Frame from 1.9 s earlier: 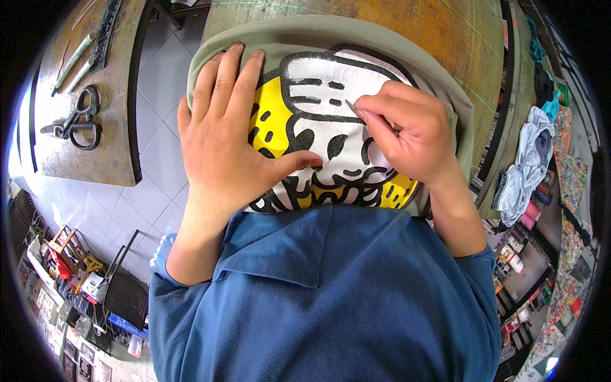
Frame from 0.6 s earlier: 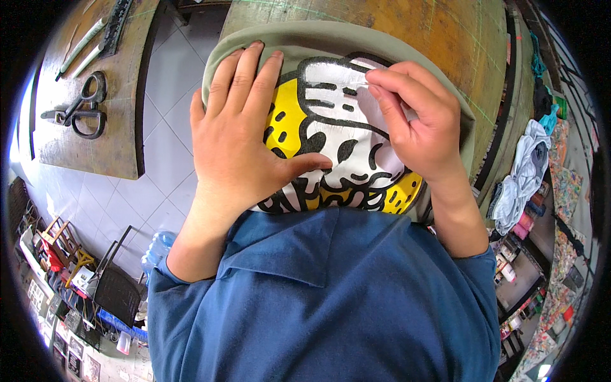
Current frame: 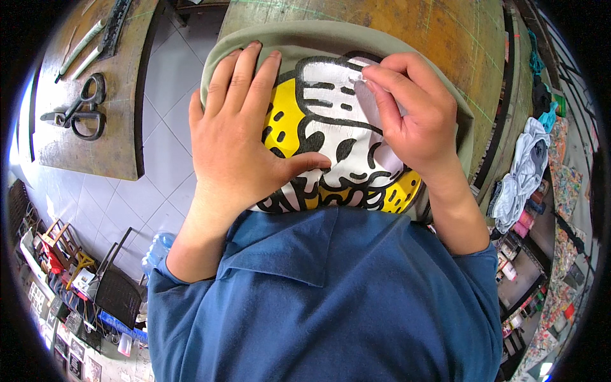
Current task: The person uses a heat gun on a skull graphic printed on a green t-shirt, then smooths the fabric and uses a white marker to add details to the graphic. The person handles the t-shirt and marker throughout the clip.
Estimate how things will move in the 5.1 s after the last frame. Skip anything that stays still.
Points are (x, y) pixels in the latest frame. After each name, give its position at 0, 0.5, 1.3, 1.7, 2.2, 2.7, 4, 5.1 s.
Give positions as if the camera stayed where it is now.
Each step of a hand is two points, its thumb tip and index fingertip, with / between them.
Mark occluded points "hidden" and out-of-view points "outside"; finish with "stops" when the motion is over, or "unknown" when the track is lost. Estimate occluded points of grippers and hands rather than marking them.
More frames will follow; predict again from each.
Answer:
thin wooden stick: (362, 81) (362, 83) (366, 87) (368, 84) (359, 99) (358, 113) (343, 117) (411, 96)
right hand: (373, 88)/(366, 73) (375, 87)/(368, 76) (373, 92)/(372, 85) (379, 90)/(374, 82) (376, 107)/(370, 99) (375, 118)/(368, 112) (369, 116)/(353, 111) (394, 98)/(391, 93)

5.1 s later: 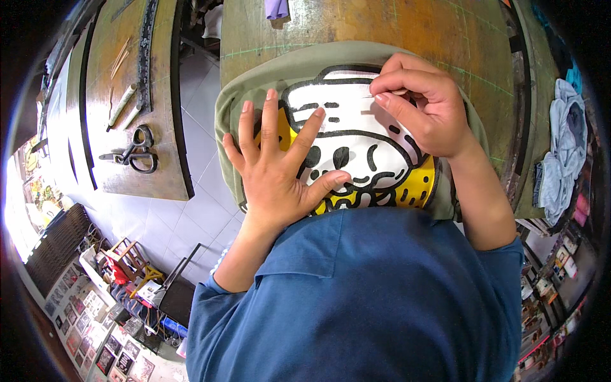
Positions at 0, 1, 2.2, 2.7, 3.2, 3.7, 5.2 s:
left hand: (351, 178)/(320, 116) (211, 139)/(229, 113) (344, 152)/(307, 96) (351, 155)/(313, 90) unknown

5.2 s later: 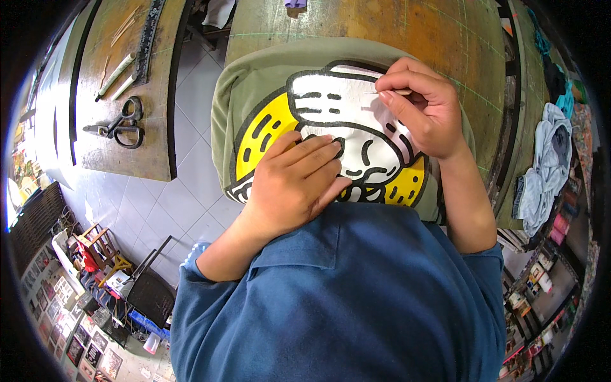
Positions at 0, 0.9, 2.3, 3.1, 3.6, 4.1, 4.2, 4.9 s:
thin wooden stick: (397, 92) (328, 112) (344, 107) (530, 99) (506, 119) (492, 127) (485, 135) (488, 138)
left hand: (346, 182)/(338, 164) (355, 178)/(336, 167) (353, 173)/(334, 167) (322, 163)/(313, 164) (273, 241)/(264, 242) (276, 254)/(267, 253) (274, 253)/(266, 251) (143, 165)/(138, 163)
right hand: (384, 95)/(377, 90) (351, 119)/(342, 111) (363, 109)/(357, 105) (522, 92)/(517, 81) (489, 106)/(488, 98) (476, 116)/(474, 112) (471, 111)/(475, 116) (499, 121)/(492, 127)

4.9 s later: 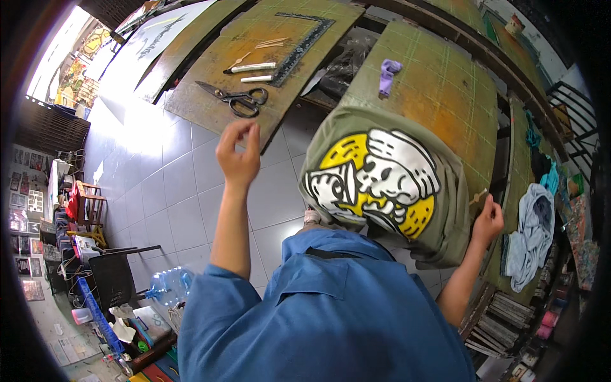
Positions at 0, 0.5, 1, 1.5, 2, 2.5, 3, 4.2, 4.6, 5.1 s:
white marker: (257, 78) (270, 77) (280, 92) (378, 155) (436, 156) (413, 134) (409, 134) stops
left hand: (255, 126)/(252, 123) (267, 82)/(272, 76) (279, 79)/(277, 72) (381, 166)/(382, 148) (397, 173)/(393, 118) (383, 172)/(365, 123) (383, 174)/(366, 122) unknown
right hand: (490, 195)/(485, 204) (500, 214)/(497, 217) (493, 203)/(486, 209) (477, 207)/(487, 201) (422, 159)/(423, 149) (404, 137)/(405, 132) (402, 135)/(402, 131) stops

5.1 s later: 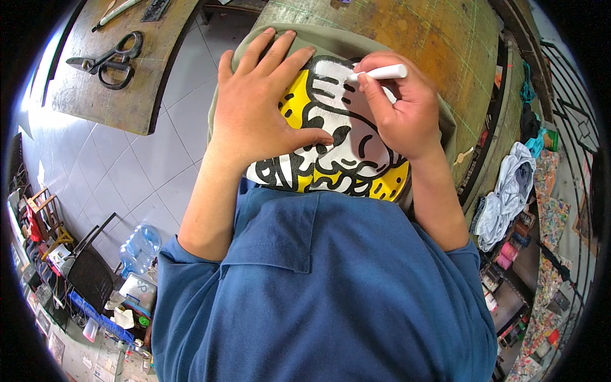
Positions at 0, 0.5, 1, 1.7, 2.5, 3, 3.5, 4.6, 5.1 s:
white marker: (379, 74) (377, 72) (420, 64) (392, 77) (388, 75) (374, 74) (372, 76) (368, 75) (349, 74)
right hand: (365, 75)/(364, 70) (357, 76)/(359, 71) (431, 59)/(416, 57) (375, 81)/(376, 71) (367, 79)/(371, 72) (354, 79)/(355, 71) (351, 81)/(353, 75) (349, 80)/(350, 72) (329, 80)/(329, 72)

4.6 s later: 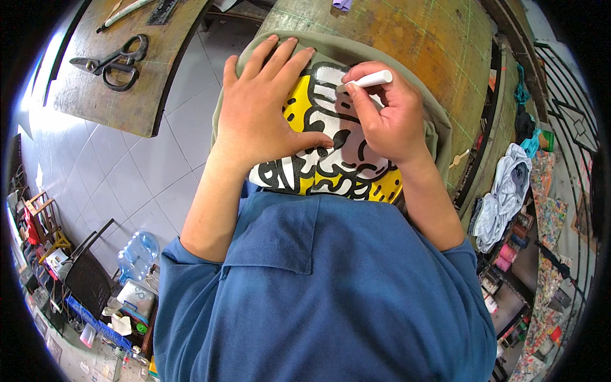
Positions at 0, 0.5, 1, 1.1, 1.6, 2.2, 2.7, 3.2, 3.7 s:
white marker: (367, 81) (349, 80) (352, 78) (348, 79) (355, 78) (411, 106) (392, 105) (385, 110) (407, 92)
right hand: (348, 86)/(350, 78) (330, 86)/(330, 78) (330, 87)/(328, 76) (329, 87)/(329, 77) (335, 85)/(338, 75) (401, 112)/(408, 96) (385, 109)/(390, 92) (374, 109)/(377, 99) (393, 96)/(395, 80)

